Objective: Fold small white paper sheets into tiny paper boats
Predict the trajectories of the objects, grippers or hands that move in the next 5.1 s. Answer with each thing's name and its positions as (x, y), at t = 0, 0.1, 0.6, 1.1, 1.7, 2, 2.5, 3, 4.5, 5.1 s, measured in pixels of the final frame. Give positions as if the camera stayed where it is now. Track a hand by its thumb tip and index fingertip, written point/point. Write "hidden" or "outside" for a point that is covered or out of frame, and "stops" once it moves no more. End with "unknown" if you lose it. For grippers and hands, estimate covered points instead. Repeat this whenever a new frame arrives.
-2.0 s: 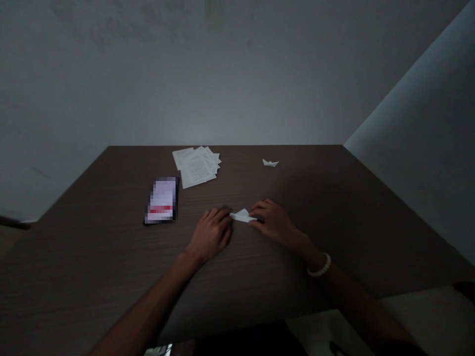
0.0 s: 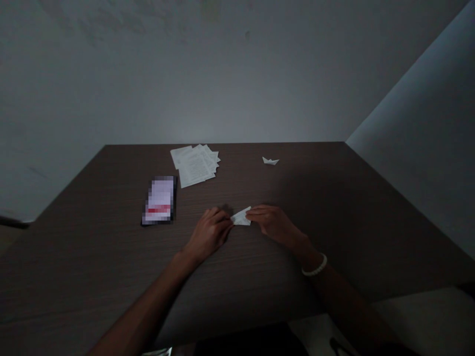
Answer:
left hand: (233, 225)/(234, 227) (233, 225)/(234, 227) (231, 226)/(233, 227) (231, 224)/(233, 226) (231, 222)/(231, 225) (230, 221)/(231, 222) (229, 220)/(231, 222) (224, 221)/(231, 221) (230, 223)/(231, 223) (243, 236)/(244, 222)
right hand: (259, 220)/(243, 220) (258, 220)/(244, 221) (244, 227)/(241, 231) (244, 228)/(238, 231) (243, 229)/(237, 231) (244, 229)/(239, 231) (247, 229)/(235, 230) (247, 230)/(232, 228) (250, 214)/(243, 206) (249, 214)/(249, 208)

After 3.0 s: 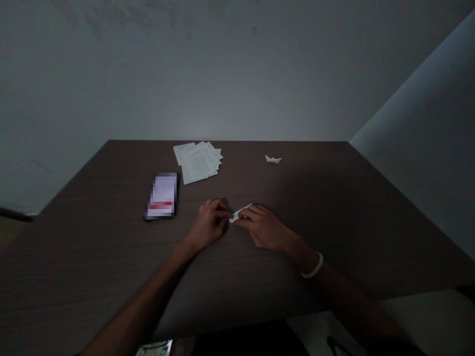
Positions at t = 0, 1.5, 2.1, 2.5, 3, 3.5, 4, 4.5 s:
left hand: (226, 218)/(233, 219) (231, 220)/(233, 221) (245, 233)/(245, 219) (242, 227)/(245, 223) (235, 224)/(240, 218) (240, 228)/(240, 224) (241, 231)/(241, 227) (243, 235)/(246, 227)
right hand: (248, 228)/(233, 226) (251, 212)/(244, 204) (251, 212)/(251, 206) (250, 213)/(250, 208) (254, 219)/(249, 219) (249, 222)/(248, 223) (250, 219)/(248, 222) (251, 218)/(250, 221)

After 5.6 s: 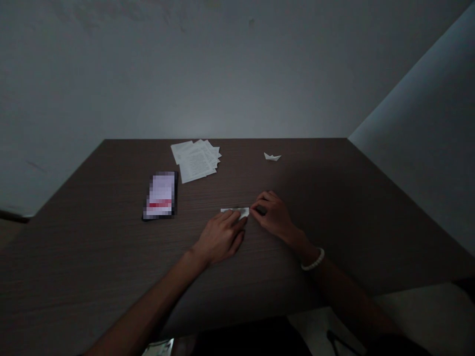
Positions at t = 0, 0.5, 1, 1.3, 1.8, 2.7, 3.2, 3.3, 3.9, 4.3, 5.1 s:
left hand: (243, 232)/(248, 221) (244, 232)/(249, 221) (243, 233)/(247, 223) (243, 232)/(247, 222) (242, 232)/(246, 223) (224, 216)/(232, 207) (228, 214)/(231, 217) (228, 214)/(230, 218) (231, 221)/(231, 219) (230, 220)/(229, 218) (234, 218)/(236, 218)
right hand: (252, 208)/(252, 211) (249, 213)/(250, 215) (248, 214)/(250, 214) (248, 216)/(249, 215) (251, 210)/(250, 212) (249, 214)/(249, 213) (248, 214)/(246, 214) (248, 215)/(245, 215) (248, 220)/(247, 219) (245, 219)/(244, 216) (246, 212)/(245, 214)

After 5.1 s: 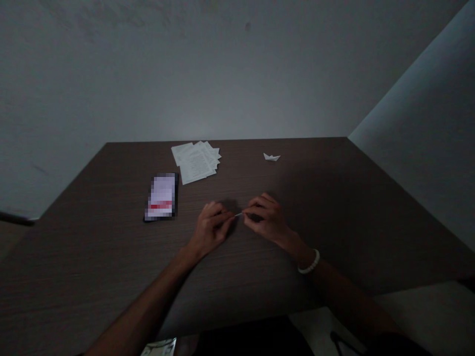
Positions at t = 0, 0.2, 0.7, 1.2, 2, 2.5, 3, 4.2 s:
left hand: (233, 219)/(236, 218) (231, 218)/(234, 218) (233, 219)/(235, 218) (225, 215)/(226, 217) (227, 211)/(228, 208) (226, 211)/(226, 208) (226, 216)/(230, 215) (227, 220)/(232, 223)
right hand: (245, 213)/(245, 215) (254, 208)/(252, 211) (242, 217)/(241, 219) (251, 212)/(247, 216) (248, 219)/(246, 222) (247, 223)/(243, 227) (244, 228)/(238, 229) (238, 223)/(237, 222)

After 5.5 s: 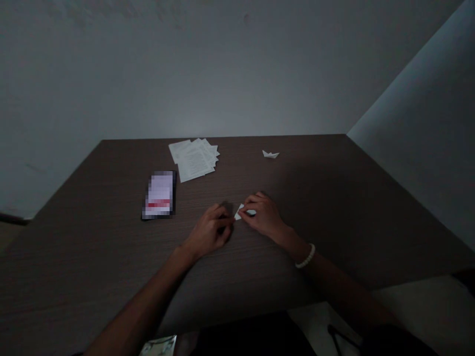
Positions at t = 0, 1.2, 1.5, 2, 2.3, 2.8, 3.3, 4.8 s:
left hand: (230, 226)/(237, 225) (229, 228)/(235, 224) (229, 228)/(234, 227) (229, 227)/(233, 228) (229, 227)/(233, 228) (228, 225)/(232, 224) (227, 214)/(232, 210) (237, 223)/(240, 211)
right hand: (239, 212)/(241, 215) (237, 214)/(240, 214) (236, 213)/(239, 214) (236, 214)/(241, 213) (238, 211)/(241, 213) (254, 209)/(257, 205) (251, 210)/(249, 208) (247, 212)/(247, 208)

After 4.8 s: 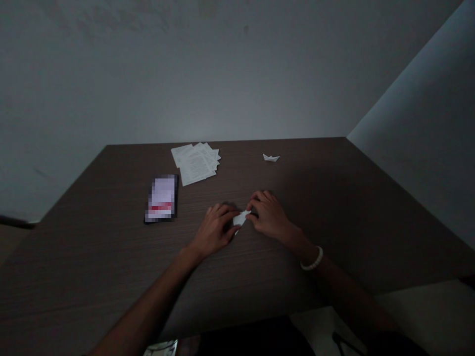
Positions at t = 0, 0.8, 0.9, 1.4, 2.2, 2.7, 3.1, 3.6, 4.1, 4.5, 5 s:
left hand: (238, 226)/(241, 215) (237, 228)/(243, 218) (237, 228)/(243, 219) (238, 231)/(243, 225) (239, 231)/(248, 223) (238, 229)/(247, 218) (238, 228)/(249, 215) (240, 228)/(249, 217) (242, 226)/(250, 215) (244, 225)/(248, 222) (243, 225)/(250, 220)

